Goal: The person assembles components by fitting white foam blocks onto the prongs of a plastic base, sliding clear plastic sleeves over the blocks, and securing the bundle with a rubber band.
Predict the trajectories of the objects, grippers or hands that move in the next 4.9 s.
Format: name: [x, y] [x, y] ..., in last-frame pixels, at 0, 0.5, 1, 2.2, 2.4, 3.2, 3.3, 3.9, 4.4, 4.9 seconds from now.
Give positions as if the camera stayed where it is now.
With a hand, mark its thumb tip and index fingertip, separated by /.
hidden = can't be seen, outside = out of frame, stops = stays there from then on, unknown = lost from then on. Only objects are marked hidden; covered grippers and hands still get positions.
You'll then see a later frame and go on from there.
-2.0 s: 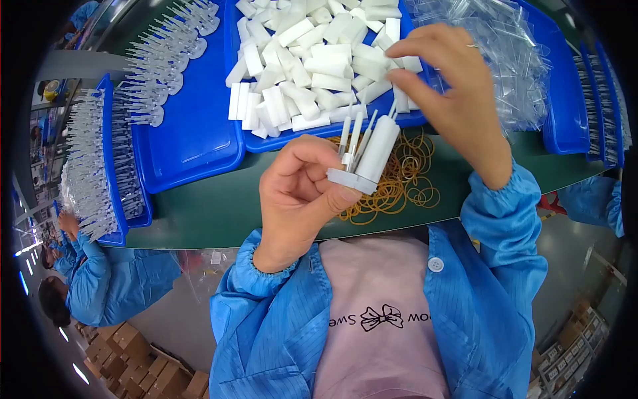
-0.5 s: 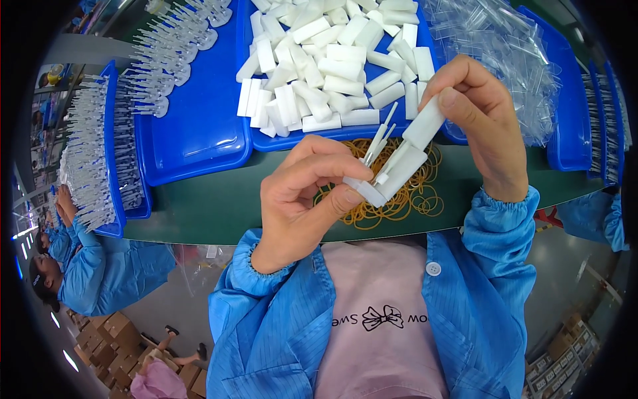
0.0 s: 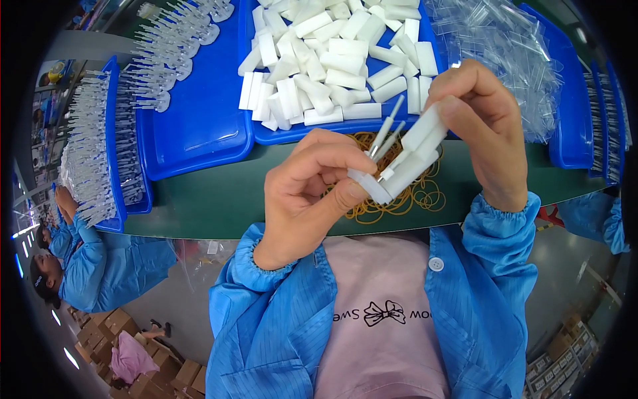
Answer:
plastic base with prongs: [380, 175] [383, 166] [378, 165] [314, 137] [338, 154] [369, 164] [367, 164] [356, 150] [340, 148] [355, 152]
white foam block: [426, 130] [413, 144] [399, 149] hidden hidden hidden hidden hidden hidden hidden
white foam block: hidden hidden hidden [375, 70] [407, 66] [392, 106] [384, 114] [366, 126] hidden hidden
white foam block: [389, 90] [389, 90] [389, 90] [389, 90] [389, 90] [389, 90] [389, 90] [389, 90] [385, 77] [376, 102]
left hand: [372, 192]/[368, 153] [378, 182]/[348, 110] [372, 180]/[343, 108] [297, 159]/[286, 127] [319, 171]/[315, 148] [349, 198]/[371, 176] [349, 194]/[371, 174] [344, 168]/[333, 141] [323, 163]/[326, 142] [329, 184]/[351, 158]
right hand: [444, 107]/[437, 98] [441, 131]/[431, 113] [421, 139]/[417, 120] [387, 67]/[380, 59] [406, 68]/[405, 51] [417, 70]/[386, 80] [405, 81]/[388, 85] [394, 92]/[386, 84] [397, 83]/[389, 72] [401, 96]/[382, 81]

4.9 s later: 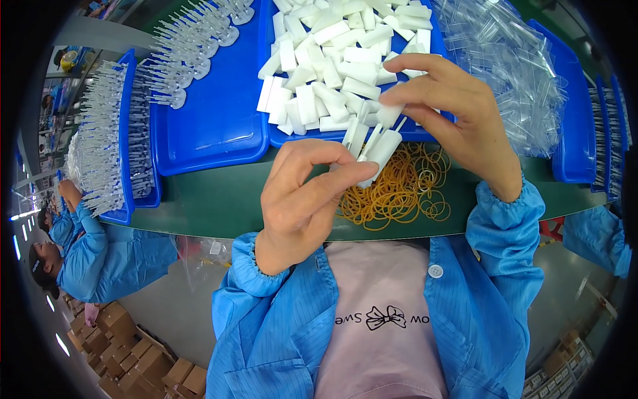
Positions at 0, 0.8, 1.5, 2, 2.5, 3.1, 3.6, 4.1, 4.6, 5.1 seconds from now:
plastic base with prongs: [368, 160] [381, 176] [384, 170] [387, 166] [339, 133] [376, 157] [381, 167] [390, 182] [406, 195] [364, 163]
white foam block: [390, 113] [400, 148] [415, 150] [405, 149] hidden hidden hidden hidden hidden hidden
white foam block: hidden [405, 65] [405, 65] [405, 65] [397, 66] [414, 82] [417, 107] [405, 154] [418, 169] hidden
left hand: [341, 189]/[364, 164] [362, 187]/[368, 166] [370, 181]/[364, 135] [369, 178]/[368, 152] [327, 156]/[315, 138] [348, 192]/[373, 168] [358, 206]/[379, 188] [362, 207]/[395, 200] [383, 208]/[393, 182] [379, 197]/[366, 100]
right hand: [413, 108]/[396, 93] [418, 135]/[409, 123] [420, 152]/[412, 136] [415, 156]/[404, 137] [409, 71]/[408, 58] [433, 69]/[407, 71] [433, 94]/[416, 89] [417, 141]/[420, 132] [426, 163]/[430, 152] [453, 134]/[464, 108]

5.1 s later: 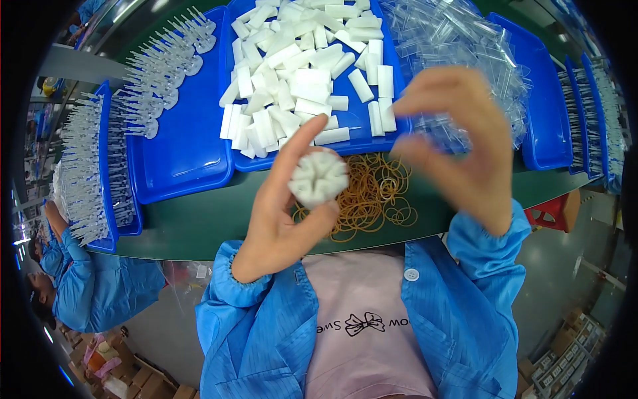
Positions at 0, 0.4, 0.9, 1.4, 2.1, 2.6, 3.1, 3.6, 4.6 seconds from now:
plastic base with prongs: [319, 178] [294, 173] [297, 169] [321, 181] [316, 173] [309, 175] [314, 172] [302, 171] [320, 170]
clear plastic sleeve: hidden hidden [437, 131] hidden hidden hidden hidden [384, 127] [387, 146]
left hand: [337, 209]/[315, 118] [353, 214]/[297, 106] [340, 185]/[303, 103] [351, 200]/[329, 116] [353, 191]/[310, 143] [336, 183]/[311, 151] [330, 183]/[316, 156] [310, 180]/[301, 151] [338, 183]/[331, 158]
right hand: [401, 141]/[407, 114] [440, 100]/[440, 89] [448, 112]/[440, 83] [343, 199]/[328, 187] [372, 150]/[385, 153] [363, 140]/[382, 148] [372, 145]/[383, 153] [389, 124]/[388, 81] [391, 139]/[406, 89]

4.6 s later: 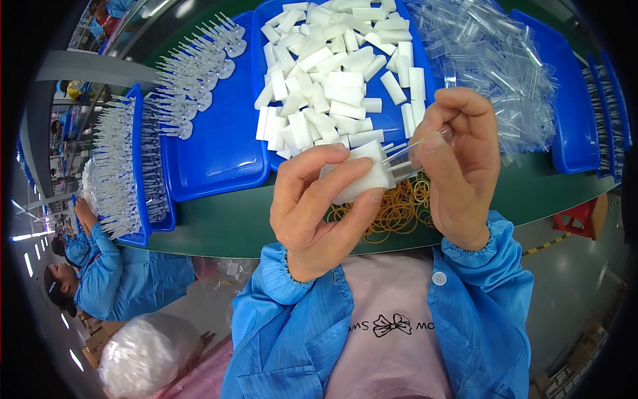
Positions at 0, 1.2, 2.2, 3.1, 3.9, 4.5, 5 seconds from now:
plastic base with prongs: [354, 175] [370, 174] [386, 172] [392, 168] [347, 157] [357, 159] [359, 171]
clear plastic sleeve: [419, 152] [433, 153] [419, 178] [411, 179] [360, 160] hidden hidden
clear plastic sleeve: hidden hidden hidden hidden hidden [461, 72] [409, 155]
left hand: [371, 187]/[364, 163] [365, 208]/[328, 136] [378, 203]/[357, 153] [384, 200]/[364, 151] [355, 191]/[326, 142] [364, 191]/[343, 154] [371, 203]/[350, 164]
right hand: [422, 144]/[435, 94] [443, 139]/[449, 87] [441, 177]/[448, 158] [436, 193]/[442, 173] [454, 83]/[454, 65] [468, 89]/[458, 37] [419, 173]/[405, 108]

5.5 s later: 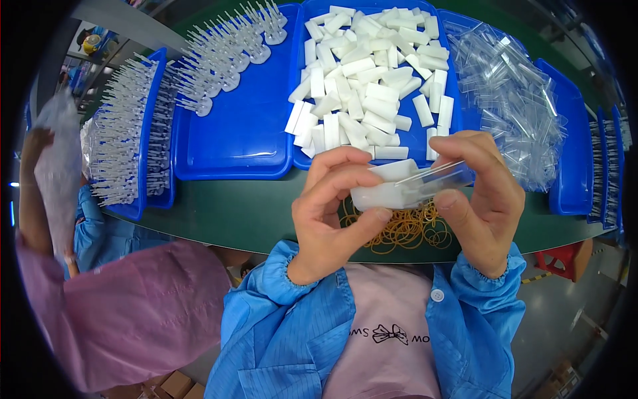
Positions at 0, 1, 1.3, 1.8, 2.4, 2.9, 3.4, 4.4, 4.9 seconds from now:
plastic base with prongs: [381, 188] [396, 191] [397, 198] [407, 231] [397, 180] [399, 185] [414, 193] [371, 152] [405, 170]
clear plastic sleeve: [437, 181] [442, 189] [445, 190] [442, 217] [453, 183] [450, 190] [437, 208] [397, 166] [428, 187]
left hand: [385, 213]/[376, 179] [388, 209]/[386, 185] [384, 203]/[384, 182] [391, 219]/[399, 208] [405, 215]/[376, 140] [387, 213]/[376, 164] [400, 226]/[390, 176] [356, 188]/[337, 131] [392, 209]/[371, 153]
right hand: [431, 198]/[438, 150] [450, 200]/[460, 158] [447, 200]/[458, 164] [450, 220]/[458, 198] [480, 185]/[479, 156] [478, 199]/[482, 175] [466, 214]/[474, 194] [496, 134]/[508, 129] [532, 145]/[540, 106]

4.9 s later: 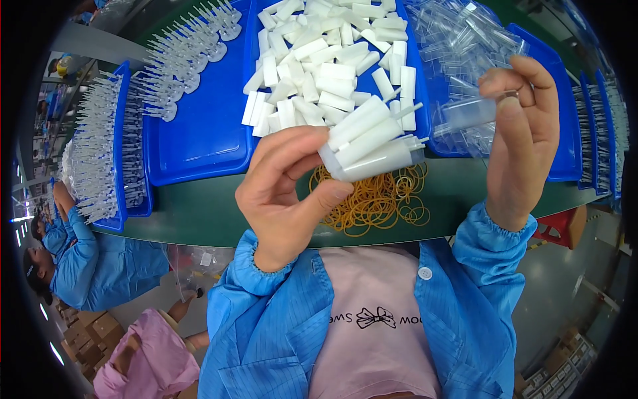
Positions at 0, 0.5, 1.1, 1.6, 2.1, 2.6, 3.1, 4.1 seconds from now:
plastic base with prongs: [357, 145] [369, 157] [358, 160] [355, 162] [357, 145] [383, 177] [387, 177] [325, 129]
clear plastic sleeve: [385, 160] [395, 174] hidden hidden hidden hidden hidden hidden
clear plastic sleeve: [469, 114] [449, 119] [429, 144] [423, 154] [427, 146] [421, 189] [407, 193] hidden
left hand: [349, 187]/[318, 132] [359, 200]/[334, 154] [363, 184]/[356, 153] [359, 178]/[361, 156] [350, 183]/[320, 118] [376, 222]/[350, 158] [381, 224]/[362, 165] [336, 166]/[290, 103]
right hand: [500, 102]/[505, 60] [473, 105]/[476, 63] [437, 152]/[450, 121] [425, 168]/[442, 130] [448, 151]/[455, 122] [450, 190]/[457, 168] [438, 194]/[445, 168] [460, 51]/[447, 24]

